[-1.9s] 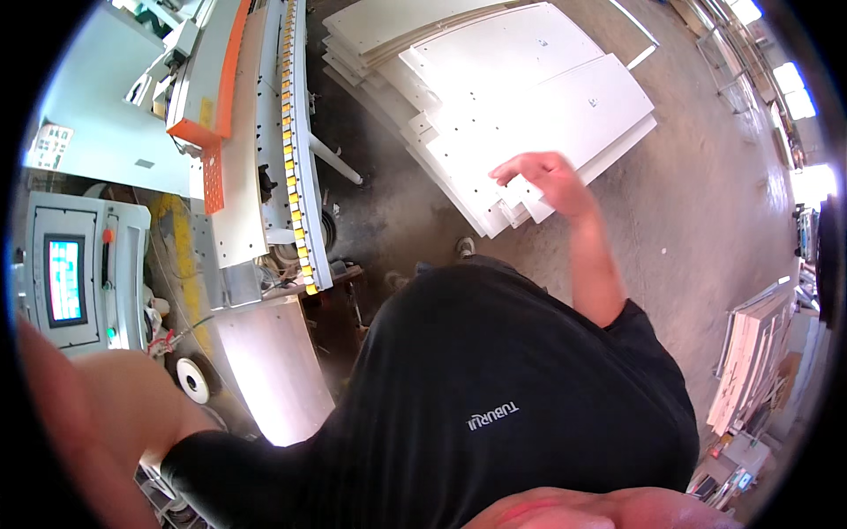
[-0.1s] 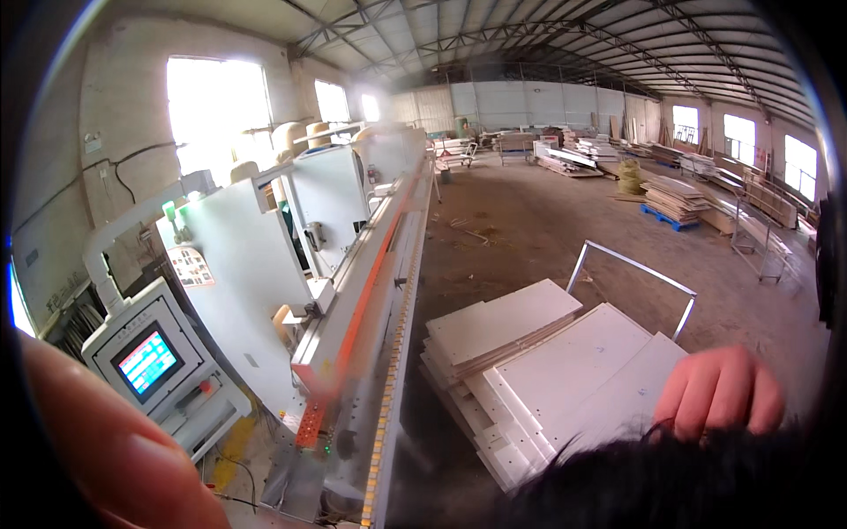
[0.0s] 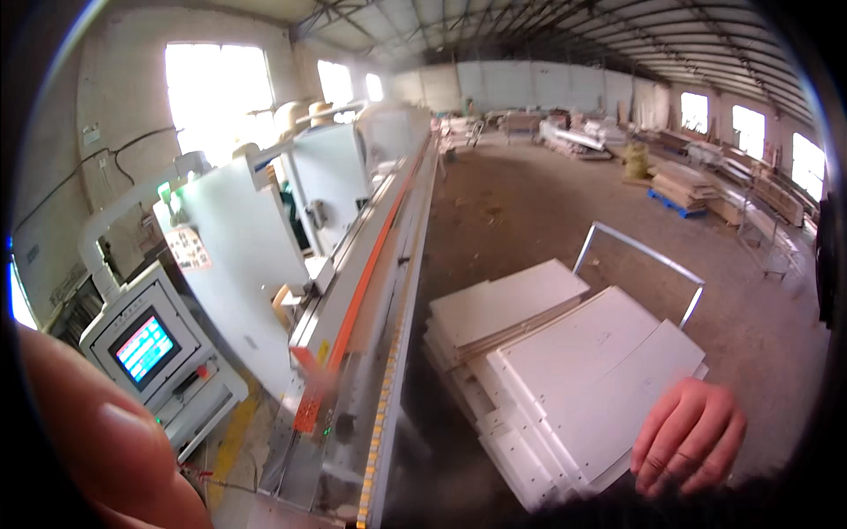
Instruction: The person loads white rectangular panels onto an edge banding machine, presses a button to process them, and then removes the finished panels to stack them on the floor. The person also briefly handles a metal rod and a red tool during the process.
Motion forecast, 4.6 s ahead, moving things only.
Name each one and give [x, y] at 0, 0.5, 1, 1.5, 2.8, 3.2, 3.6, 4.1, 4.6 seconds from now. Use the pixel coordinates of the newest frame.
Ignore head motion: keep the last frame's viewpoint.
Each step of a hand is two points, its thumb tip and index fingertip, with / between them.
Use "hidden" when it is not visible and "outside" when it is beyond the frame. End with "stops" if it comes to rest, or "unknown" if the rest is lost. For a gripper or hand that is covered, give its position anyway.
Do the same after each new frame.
narrow white panel: [629, 397] [629, 397] [637, 372] [625, 385] [532, 463] [442, 486] [349, 519] [320, 515] [322, 487]
right hand: [698, 497]/[685, 487] [613, 433]/[614, 432] [592, 456]/[594, 450] [554, 490]/[550, 486] [618, 462]/[607, 469] [532, 451]/[527, 461] [423, 487]/[426, 488] [391, 491]/[390, 487] [394, 452]/[394, 450]

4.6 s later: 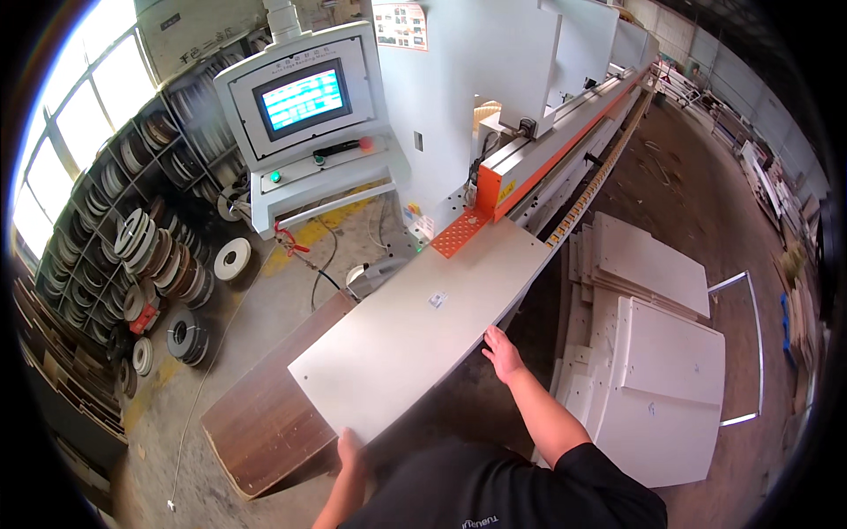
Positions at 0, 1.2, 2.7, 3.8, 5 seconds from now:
narrow white panel: [421, 324] [628, 121] stops
white grooved panel: [675, 354] [675, 354] [634, 364] [498, 358] [424, 340]
left hand: [345, 428]/[352, 430] [421, 427]/[416, 429] [535, 394]/[533, 394] [367, 422]/[376, 424] [346, 451]/[357, 455]
right hand: [495, 330]/[490, 326] [598, 403]/[602, 403] [612, 433]/[603, 436] [561, 390]/[554, 393] [499, 367]/[493, 362]

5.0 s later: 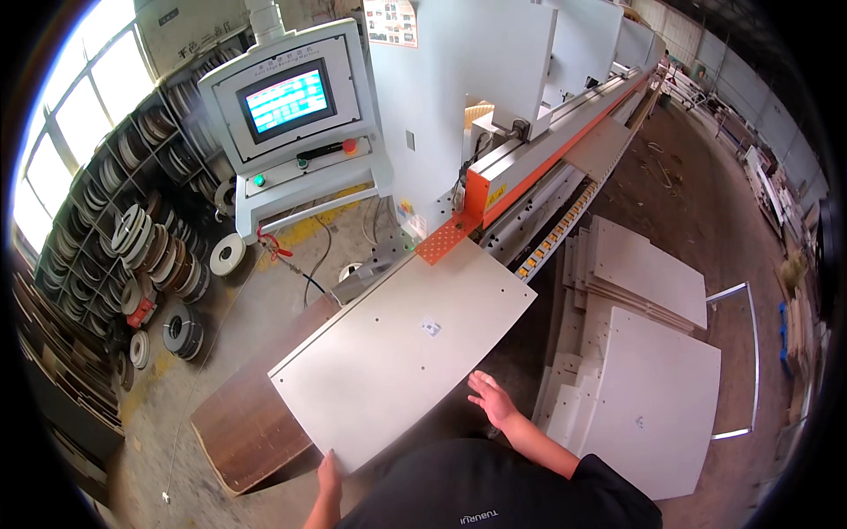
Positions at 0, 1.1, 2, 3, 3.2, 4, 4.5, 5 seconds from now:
white grooved panel: [404, 350] [501, 295] [552, 122] stops
air blow gun with long metal nozzle and red trigger: [275, 249] [275, 249] [275, 249] [434, 402] [471, 429] [514, 456] [500, 464] [430, 399]
left hand: [329, 452]/[340, 456] [361, 433]/[369, 439] [280, 277]/[276, 273] [368, 366]/[373, 353] [463, 430]/[466, 419] [505, 469]/[509, 454] [496, 475]/[492, 465] [436, 410]/[424, 404]
right hand: [480, 379]/[476, 373] [521, 339]/[505, 334] [540, 461]/[537, 464] [509, 461]/[510, 460] [511, 482]/[510, 482] [570, 491]/[560, 488] [593, 432]/[575, 438] [541, 394]/[527, 392]

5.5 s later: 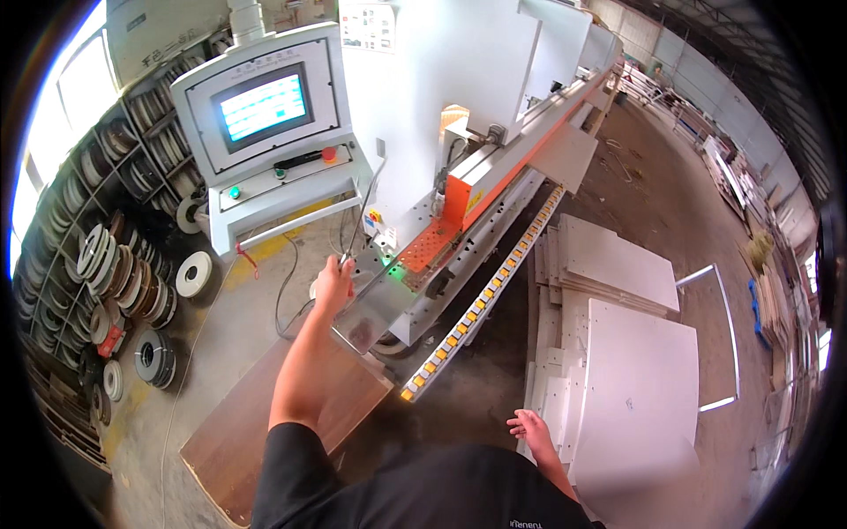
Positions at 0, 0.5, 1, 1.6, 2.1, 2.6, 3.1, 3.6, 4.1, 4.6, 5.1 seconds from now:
air blow gun with long metal nozzle and red trigger: [345, 262] [348, 269] [353, 270] [369, 286] [445, 384] [448, 411] [466, 407] [480, 416] [486, 421] [491, 426] [502, 431]
left hand: [353, 263]/[346, 271] [352, 267]/[348, 276] [360, 268]/[357, 280] [373, 289]/[368, 295] [445, 396]/[436, 383] [449, 419]/[446, 420] [471, 413]/[465, 415] [479, 421]/[474, 419] [486, 426]/[481, 425] [492, 433]/[486, 439] [499, 442]/[501, 428]
right hand: [524, 414]/[517, 414] [515, 425]/[510, 426] [508, 426]/[504, 427] [511, 426]/[507, 426] [554, 344]/[540, 337] [552, 367]/[534, 357] [550, 370]/[534, 365] [575, 379]/[559, 389] [572, 381]/[567, 375] [555, 409]/[550, 419] [586, 404]/[567, 412]

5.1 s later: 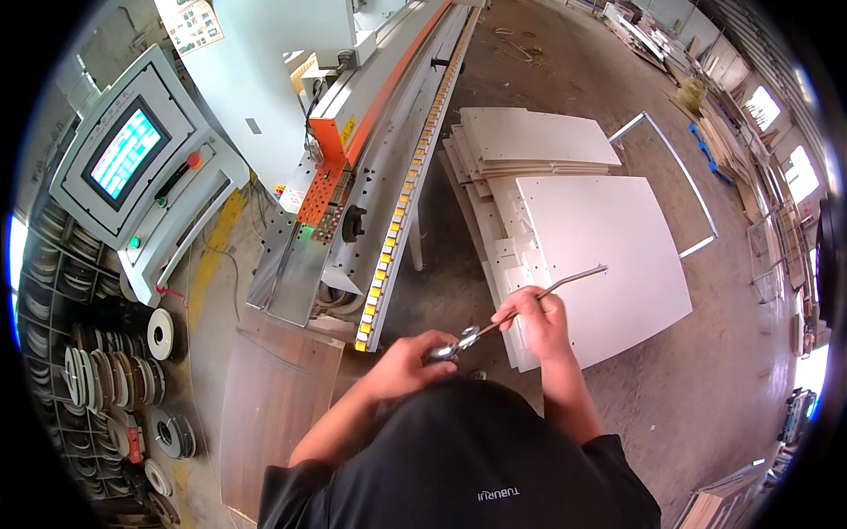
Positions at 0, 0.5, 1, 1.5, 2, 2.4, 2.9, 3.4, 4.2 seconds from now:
air blow gun with long metal nozzle and red trigger: [447, 352] [459, 347] [466, 347] [460, 323] [454, 327] [448, 327] [472, 343] [446, 330] [480, 354]
left hand: [452, 364]/[449, 347] [448, 358]/[448, 368] [458, 358]/[452, 366] [451, 342]/[456, 346] [456, 333]/[459, 329] [452, 332]/[448, 311] [464, 352]/[464, 327] [456, 342]/[444, 327] [482, 368]/[468, 348]
right hand: [525, 292]/[509, 307] [496, 326]/[490, 322] [499, 325]/[493, 319] [487, 325]/[482, 307] [472, 328]/[467, 329] [465, 345]/[468, 344] [499, 325]/[502, 325] [509, 317]/[519, 314] [489, 357]/[488, 341]

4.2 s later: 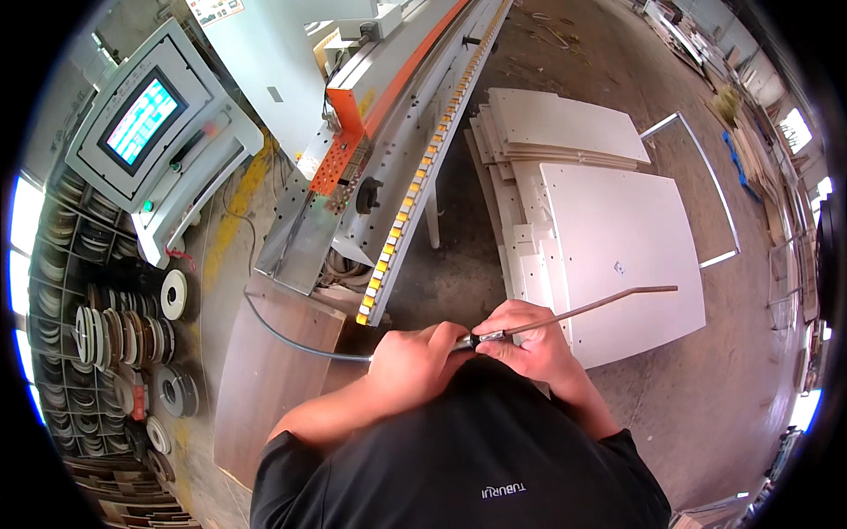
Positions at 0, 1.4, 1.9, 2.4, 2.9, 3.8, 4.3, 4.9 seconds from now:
large white panel: [623, 258] [623, 258] [623, 258] [623, 258] [623, 258] [623, 258] [623, 258] [643, 264]
air blow gun with long metal nozzle and red trigger: [470, 343] [453, 393] [345, 372] [279, 339] [181, 297] [183, 259] [199, 250] hidden
left hand: [471, 357]/[458, 335] [459, 361]/[472, 358] [427, 353]/[441, 349] [401, 339]/[392, 317] [220, 295]/[215, 290] [215, 262]/[205, 261] [410, 310]/[413, 305] [455, 360]/[453, 354]
right hand: [478, 348]/[479, 330] [661, 290]/[631, 320] [607, 259]/[585, 298] [541, 211]/[518, 258] [473, 246]/[455, 244] [529, 375]/[527, 381] [575, 364]/[575, 371] [593, 365]/[578, 361]

